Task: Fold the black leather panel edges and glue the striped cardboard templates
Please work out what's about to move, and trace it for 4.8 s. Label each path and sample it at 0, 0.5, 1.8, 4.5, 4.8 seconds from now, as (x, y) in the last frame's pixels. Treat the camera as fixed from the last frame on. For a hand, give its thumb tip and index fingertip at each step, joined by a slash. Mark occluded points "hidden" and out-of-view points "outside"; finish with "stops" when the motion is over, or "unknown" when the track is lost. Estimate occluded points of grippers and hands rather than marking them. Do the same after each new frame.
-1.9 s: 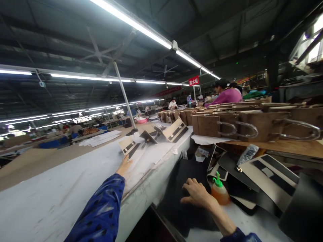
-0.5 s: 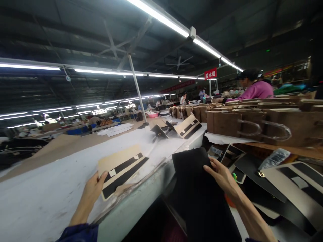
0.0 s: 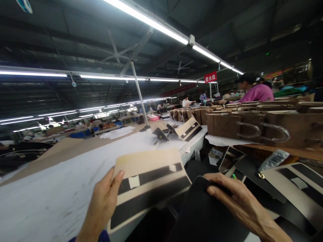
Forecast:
beige panel with black stripes: (149, 185) (185, 190) (183, 194) (216, 181) (211, 182)
black leather panel: (207, 215) (205, 230) (201, 233) (206, 219) (208, 218)
left hand: (123, 172)/(123, 179) (170, 206)/(171, 190) (172, 209)/(178, 195) unknown
right hand: (205, 185)/(200, 184) (200, 203)/(187, 200) (202, 207)/(183, 199) (192, 189)/(191, 197) (188, 197)/(183, 199)

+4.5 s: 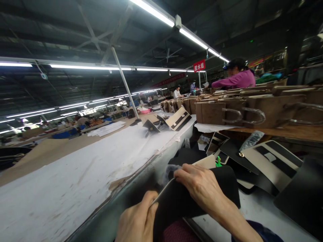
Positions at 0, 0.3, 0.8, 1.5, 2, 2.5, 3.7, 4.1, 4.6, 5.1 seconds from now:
beige panel with black stripes: (202, 164) (197, 165) (176, 157) (187, 162) (189, 161) (190, 160) (181, 174) (195, 199) (152, 231) (162, 204)
black leather panel: (192, 198) (195, 196) (172, 193) (186, 196) (197, 197) (197, 199) (193, 211) (187, 219) (143, 232) hidden
right hand: (180, 173)/(179, 181) (176, 182)/(171, 184) (196, 156)/(201, 158) (203, 155)/(205, 157) (202, 158)/(205, 160) (194, 164)/(199, 168) (181, 175)/(192, 179) (185, 178)/(185, 192) (169, 239)/(161, 225) (179, 179)/(190, 188)

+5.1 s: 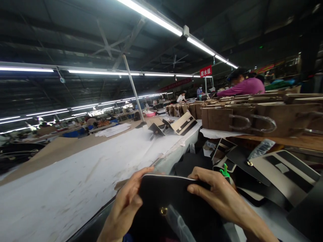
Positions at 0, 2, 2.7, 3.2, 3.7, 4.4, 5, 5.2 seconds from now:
beige panel with black stripes: (156, 128) (156, 128) (156, 128) (160, 127) (156, 132) (136, 156) (172, 164) (183, 169)
black leather panel: (192, 166) (192, 166) (192, 166) (203, 147) (202, 135) (198, 103) (204, 156) (197, 171)
left hand: (140, 189)/(152, 168) (155, 154)/(154, 154) (163, 152)/(160, 153) (166, 135)/(162, 132) (157, 139)/(154, 137) (126, 152)/(123, 154) (149, 169)/(148, 170) (168, 181)/(167, 173)
right hand: (186, 183)/(196, 193) (313, 148)/(273, 130) (184, 184)/(184, 180) (191, 177)/(190, 180) (190, 172)/(193, 173) (198, 157)/(197, 164) (195, 178)/(191, 179) (187, 176)/(183, 177)

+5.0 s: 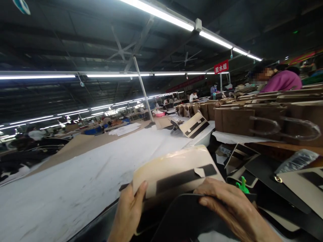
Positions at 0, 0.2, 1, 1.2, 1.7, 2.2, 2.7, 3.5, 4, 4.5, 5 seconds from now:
beige panel with black stripes: (174, 176) (184, 188) (172, 194) (172, 195) (163, 197) (162, 197) (162, 201) (165, 194) (172, 187) (174, 190) (225, 187)
black leather panel: (194, 218) (208, 227) (202, 233) (202, 233) (202, 239) (198, 237) (195, 241) (192, 226) (185, 210) (185, 218) (193, 220)
left hand: (149, 178)/(149, 177) (169, 195)/(170, 184) (180, 209)/(185, 194) (177, 203)/(180, 184) (162, 203)/(178, 187) (167, 204)/(173, 185) (167, 202)/(176, 189) (155, 196)/(162, 193) (148, 198)/(154, 191) (147, 200)/(151, 194) (160, 200)/(163, 201)
right hand: (200, 198)/(195, 199) (191, 193)/(185, 193) (190, 201)/(177, 198) (190, 201)/(174, 199) (193, 201)/(174, 198) (189, 203)/(164, 196) (189, 208)/(165, 199) (190, 194)/(188, 198) (196, 179)/(200, 179) (196, 183)/(188, 177) (191, 184)/(187, 189)

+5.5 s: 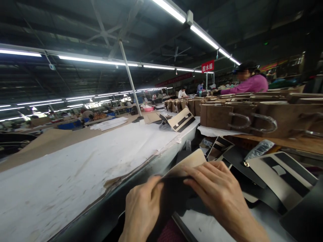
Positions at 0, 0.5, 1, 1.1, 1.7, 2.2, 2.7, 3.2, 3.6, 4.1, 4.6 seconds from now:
beige panel with black stripes: (189, 165) (183, 161) (180, 166) (180, 167) (182, 168) (184, 166) (183, 172) (182, 178) (182, 187) (170, 220) (155, 212)
black leather panel: (179, 195) (181, 198) (184, 202) (184, 202) (189, 205) (191, 205) (194, 212) (194, 217) (194, 223) (160, 224) hidden
left hand: (157, 182)/(163, 180) (150, 197)/(153, 188) (154, 197)/(162, 189) (154, 193)/(161, 188) (166, 193)/(171, 191) (173, 186)/(181, 189) (176, 183)/(182, 191) (177, 185)/(185, 194) (174, 193)/(184, 201) (156, 190)/(162, 213) (128, 197)/(141, 168)
right hand: (188, 175)/(182, 167) (197, 160)/(203, 167) (199, 161)/(211, 165) (198, 161)/(209, 167) (196, 164)/(206, 169) (192, 171)/(202, 180) (189, 178)/(197, 190) (187, 183)/(196, 196) (180, 186)/(196, 183) (167, 190)/(157, 187) (174, 185)/(186, 198)

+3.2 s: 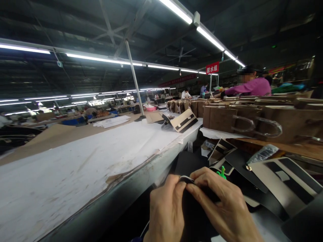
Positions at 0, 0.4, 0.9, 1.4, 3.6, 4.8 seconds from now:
beige panel with black stripes: (185, 177) (184, 186) (173, 216) (158, 208) hidden hidden
black leather panel: (196, 215) (195, 221) (163, 219) hidden hidden hidden
black leather panel: (191, 163) (191, 163) (191, 163) (191, 163) (191, 185) (193, 170)
left hand: (179, 184)/(188, 193) (176, 192)/(186, 199) (161, 186)/(165, 209) (132, 192)/(145, 166) (175, 187)/(176, 179) unknown
right hand: (190, 182)/(199, 195) (183, 185)/(198, 183) (170, 187)/(160, 185) (176, 183)/(188, 197) (181, 165)/(184, 167) unknown

